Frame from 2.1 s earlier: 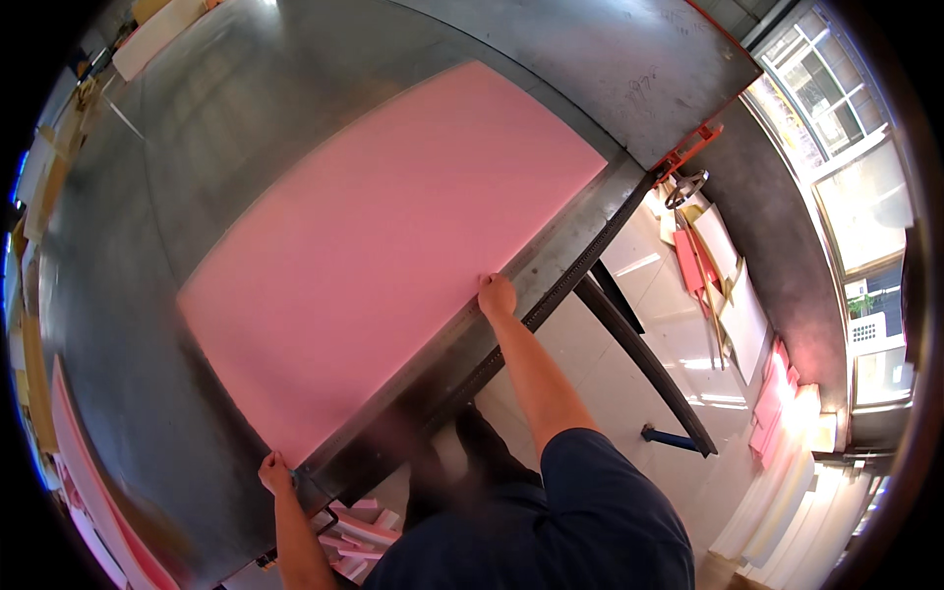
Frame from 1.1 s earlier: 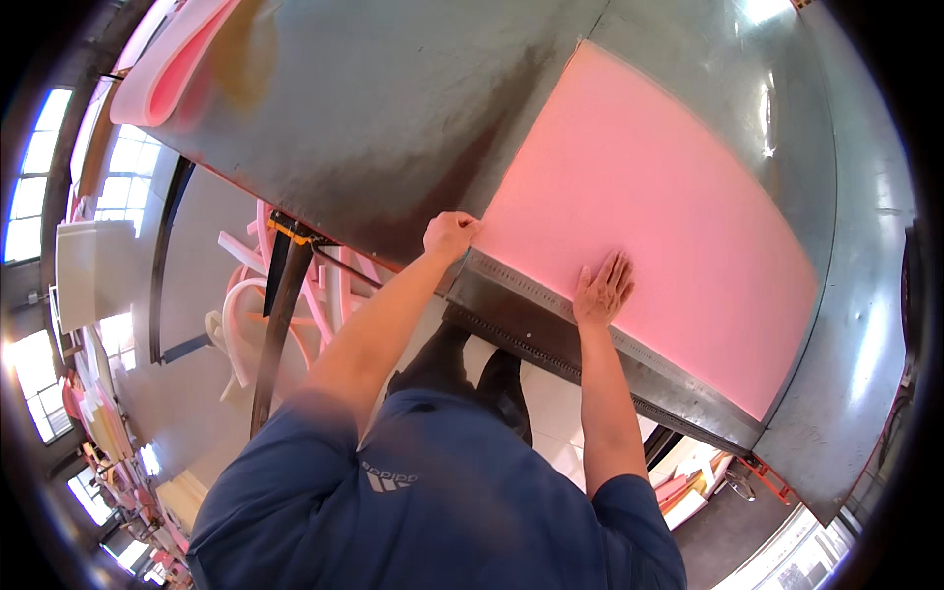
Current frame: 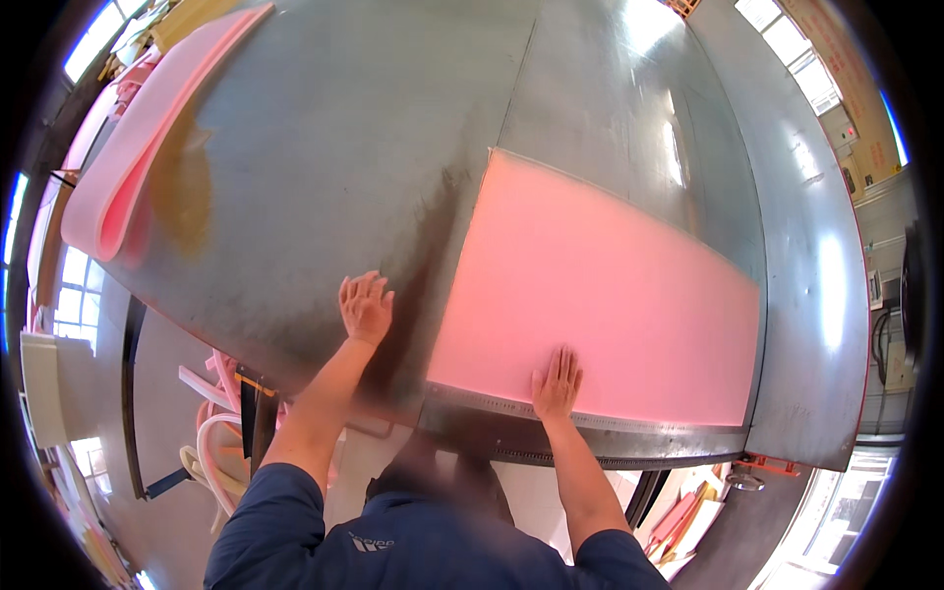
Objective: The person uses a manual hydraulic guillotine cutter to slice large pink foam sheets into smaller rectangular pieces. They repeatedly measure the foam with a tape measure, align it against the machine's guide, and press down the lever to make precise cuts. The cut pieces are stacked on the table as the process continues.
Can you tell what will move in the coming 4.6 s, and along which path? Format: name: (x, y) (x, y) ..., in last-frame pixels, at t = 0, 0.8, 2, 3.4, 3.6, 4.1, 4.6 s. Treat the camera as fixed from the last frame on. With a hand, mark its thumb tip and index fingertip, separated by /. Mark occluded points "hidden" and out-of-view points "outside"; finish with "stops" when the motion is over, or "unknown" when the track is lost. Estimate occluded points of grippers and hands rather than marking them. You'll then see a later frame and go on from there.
large pink foam sheet: (589, 305) (590, 311) (616, 313) (612, 257) (617, 260) (627, 269) (635, 269)
sliding metal cutting table: (450, 147) (450, 147) (533, 118) (487, 89) (498, 89) (526, 81) (538, 82)
left hand: (392, 299)/(385, 287) (431, 341)/(436, 314) (430, 321)/(433, 296) (461, 294)/(462, 267) (463, 290)/(464, 264) (463, 295)/(464, 268) (469, 290)/(471, 264)

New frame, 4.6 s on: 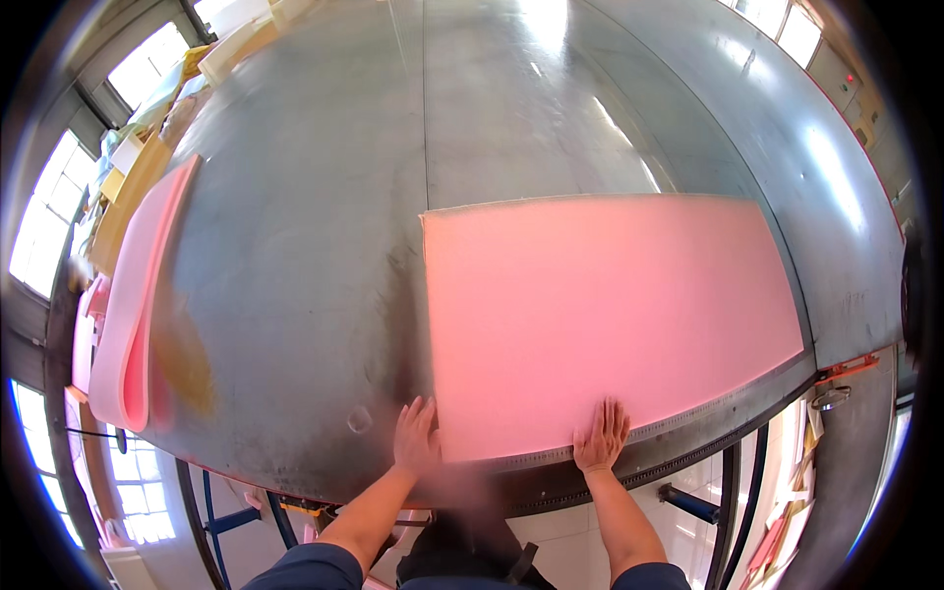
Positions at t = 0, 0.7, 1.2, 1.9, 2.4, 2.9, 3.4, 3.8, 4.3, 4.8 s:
large pink foam sheet: (609, 317) (614, 314) (610, 315) (623, 326) (623, 326) (624, 327) (622, 331) (621, 336) (621, 341) (620, 347)
sliding metal cutting table: (395, 189) (412, 183) (413, 193) (423, 192) (428, 191) (423, 193) (417, 208) (412, 221) (408, 234) (400, 252)

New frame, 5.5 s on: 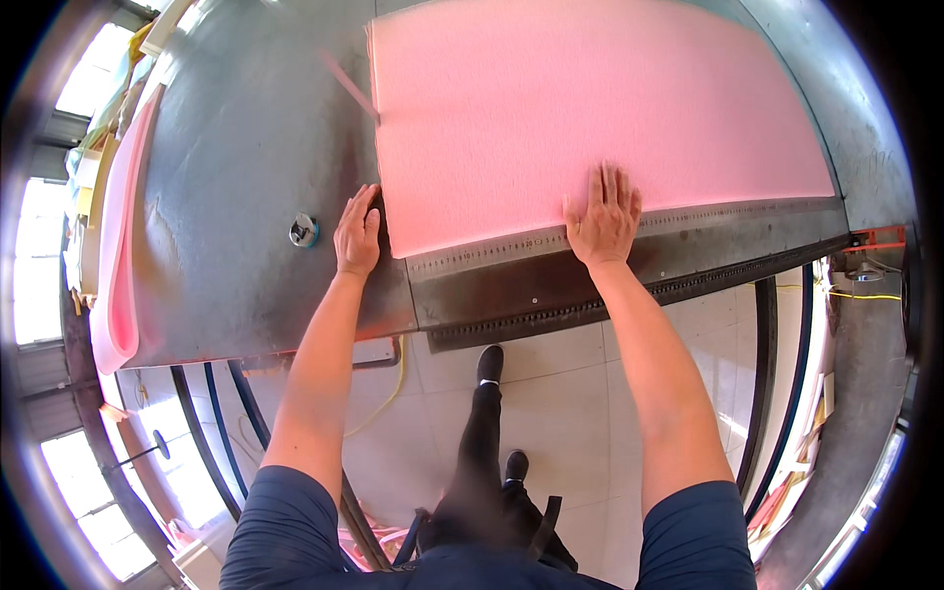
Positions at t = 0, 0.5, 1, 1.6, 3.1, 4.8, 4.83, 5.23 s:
large pink foam sheet: (597, 111) (599, 116) (596, 133) (602, 133) (610, 122) (572, 104) (574, 104) (571, 93)
thin pink foam strip: hidden hidden hidden (372, 151) (272, 278) (288, 292) (290, 292) (291, 276)
sliding metal cutting table: (325, 74) (316, 87) (316, 77) (306, 76) (323, 71) (313, 87) (313, 87) (304, 68)
left hand: (374, 210)/(374, 187) (368, 207)/(371, 183) (363, 205)/(372, 180) (363, 199)/(374, 175) (298, 330)/(299, 340) (333, 350)/(348, 363) stops

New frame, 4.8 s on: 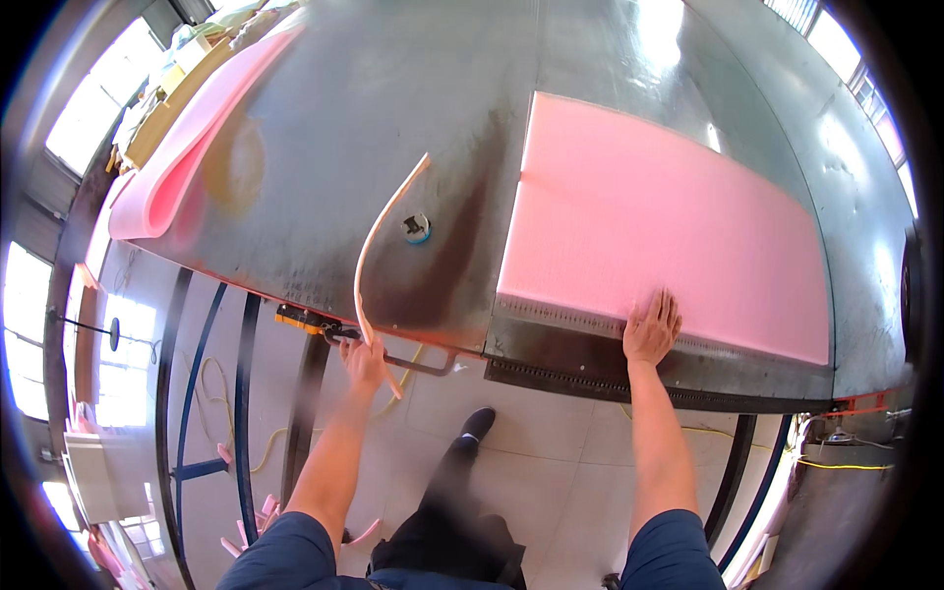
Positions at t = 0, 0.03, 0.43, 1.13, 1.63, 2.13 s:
large pink foam sheet: (664, 229) (665, 229) (665, 219) (629, 209) (630, 188) (673, 193)
thin pink foam strip: (360, 268) (361, 269) (367, 255) (419, 317) (109, 392) hidden
sliding metal cutting table: (479, 111) (480, 111) (481, 90) (364, 52) stops
left hand: (378, 339)/(382, 356) (379, 340)/(382, 356) (383, 341)/(383, 359) (343, 382)/(334, 380) (96, 407)/(99, 414) (193, 379)/(178, 376)
right hand: (638, 305)/(663, 289) (638, 306)/(663, 290) (636, 305)/(661, 288) (649, 304)/(663, 288) (619, 304)/(632, 294) (619, 319)/(642, 317)

